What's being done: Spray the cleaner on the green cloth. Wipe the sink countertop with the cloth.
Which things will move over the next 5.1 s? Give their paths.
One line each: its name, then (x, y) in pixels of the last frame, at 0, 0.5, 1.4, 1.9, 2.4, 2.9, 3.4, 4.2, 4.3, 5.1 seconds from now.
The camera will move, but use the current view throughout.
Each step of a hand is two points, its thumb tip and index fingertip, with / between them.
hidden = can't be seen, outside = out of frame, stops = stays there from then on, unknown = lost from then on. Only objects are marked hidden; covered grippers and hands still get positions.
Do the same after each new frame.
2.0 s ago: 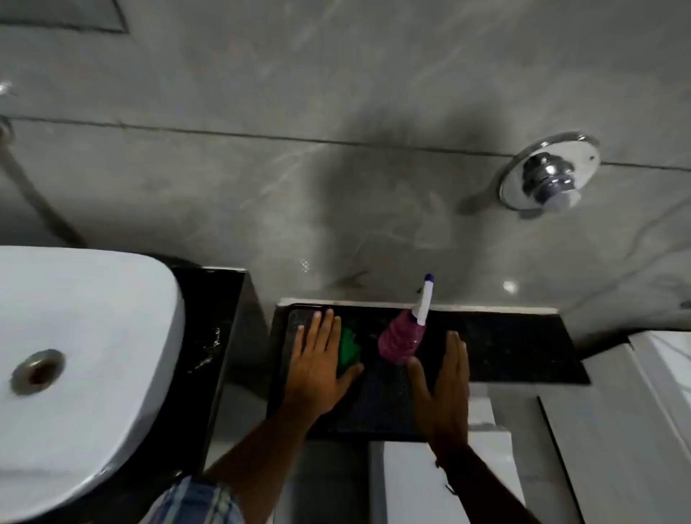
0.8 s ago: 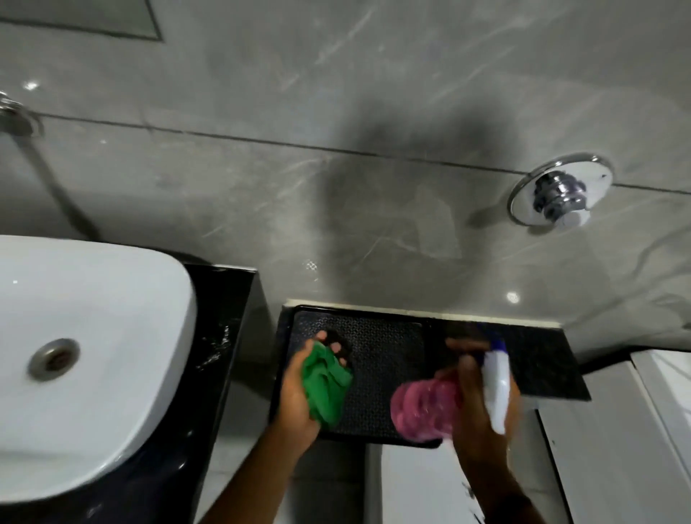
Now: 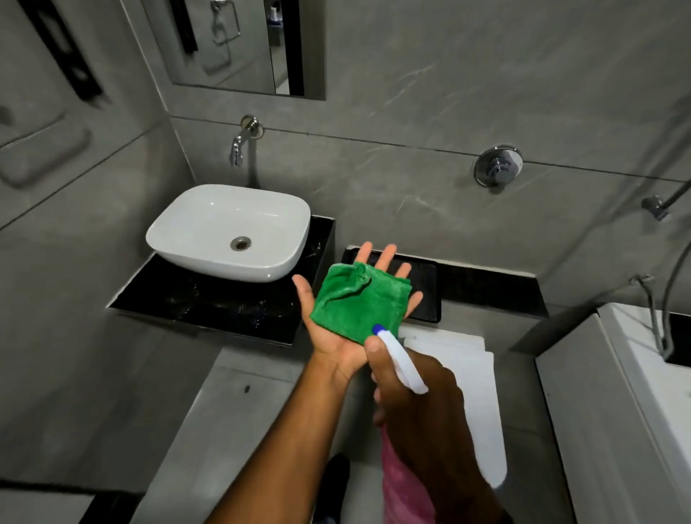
green cloth: (360, 304) (358, 328) (345, 317) hidden hidden hidden (266, 308) (185, 305) (170, 300) (175, 304)
pink spray bottle: (406, 454) (414, 503) (404, 460) hidden hidden hidden (411, 273) stops
left hand: (319, 264)/(392, 252) (312, 283)/(396, 266) (298, 273)/(375, 256) unknown
right hand: (375, 343)/(375, 386) (377, 396)/(376, 421) (363, 349)/(376, 406) unknown

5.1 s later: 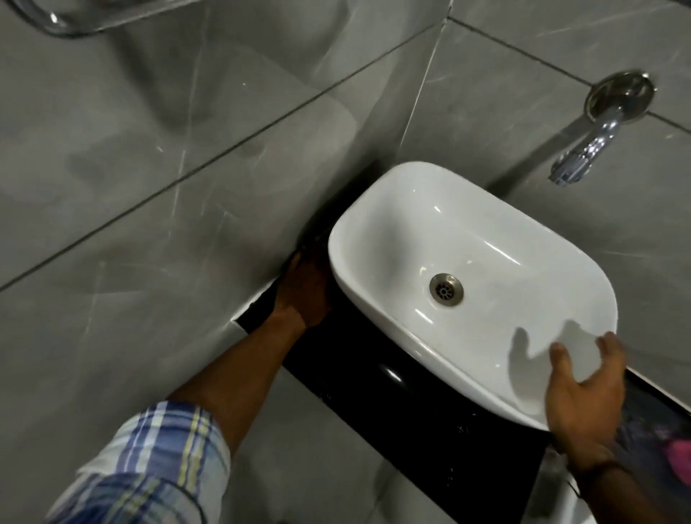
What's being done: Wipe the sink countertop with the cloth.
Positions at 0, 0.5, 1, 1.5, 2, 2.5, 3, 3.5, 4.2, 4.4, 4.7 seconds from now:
green cloth: (329, 364) (335, 373) (474, 451) (287, 296) (317, 302) (464, 425) (492, 431) (478, 470) (286, 325) (386, 387) (501, 464)
left hand: (339, 280)/(337, 252) (366, 393)/(366, 351) (503, 503)/(499, 454) (326, 306)/(325, 274) (353, 326)/(336, 294) (485, 449)/(474, 407) (527, 463)/(513, 423) (479, 511)/(492, 467) (288, 349)/(290, 316) (393, 426)/(398, 383) (500, 506)/(514, 462)

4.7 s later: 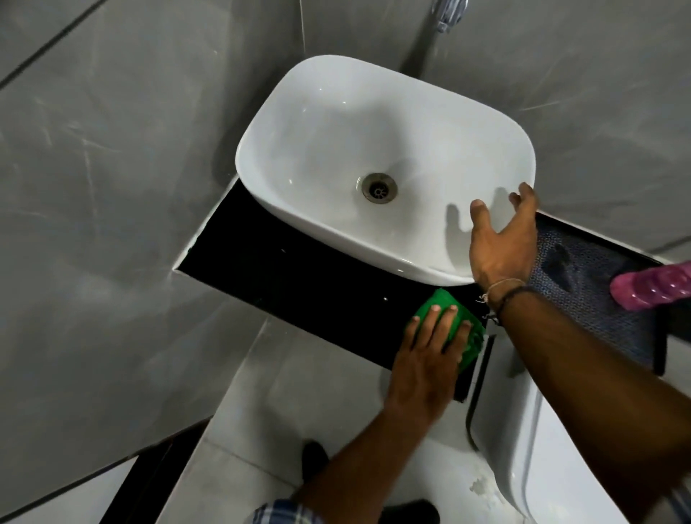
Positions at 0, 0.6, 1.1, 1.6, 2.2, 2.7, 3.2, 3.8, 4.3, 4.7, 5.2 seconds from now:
green cloth: (449, 326) (227, 268) (442, 346) (457, 325) (480, 313) (506, 235) (527, 176) (517, 157) (508, 143) (512, 166) (516, 197)
left hand: (452, 359)/(460, 321) (237, 289)/(233, 261) (462, 385)/(463, 337) (471, 366)/(478, 328) (478, 332)/(477, 320) unknown
right hand: (478, 199)/(524, 184) (476, 198)/(521, 185) (479, 198)/(524, 184) (477, 199)/(522, 184) (554, 312)/(579, 294) unknown

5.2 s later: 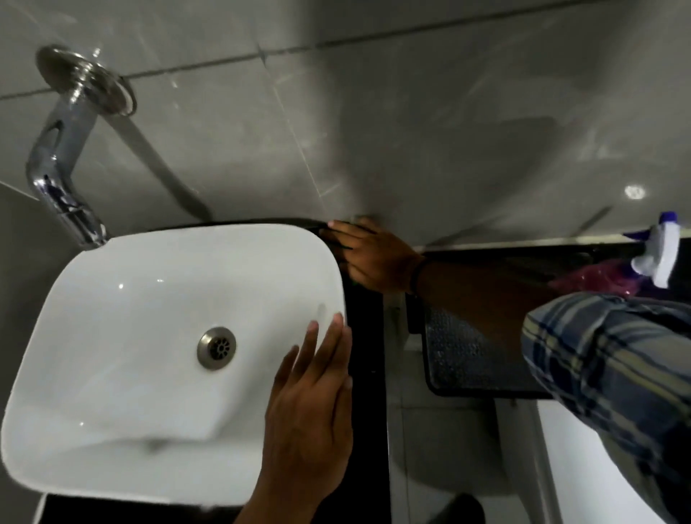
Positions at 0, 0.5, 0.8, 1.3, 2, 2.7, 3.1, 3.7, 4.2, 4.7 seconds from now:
green cloth: (367, 287) (385, 329) (363, 456) (385, 279) (391, 354) outside outside (374, 372) (470, 307) (492, 302)
right hand: (344, 265)/(330, 249) (348, 366)/(346, 323) (331, 509)/(327, 453) (348, 308)/(341, 279) (353, 387)/(350, 345) outside/(157, 503) outside/(348, 496) (343, 395)/(351, 354) (478, 309)/(485, 285) (461, 313)/(476, 288)

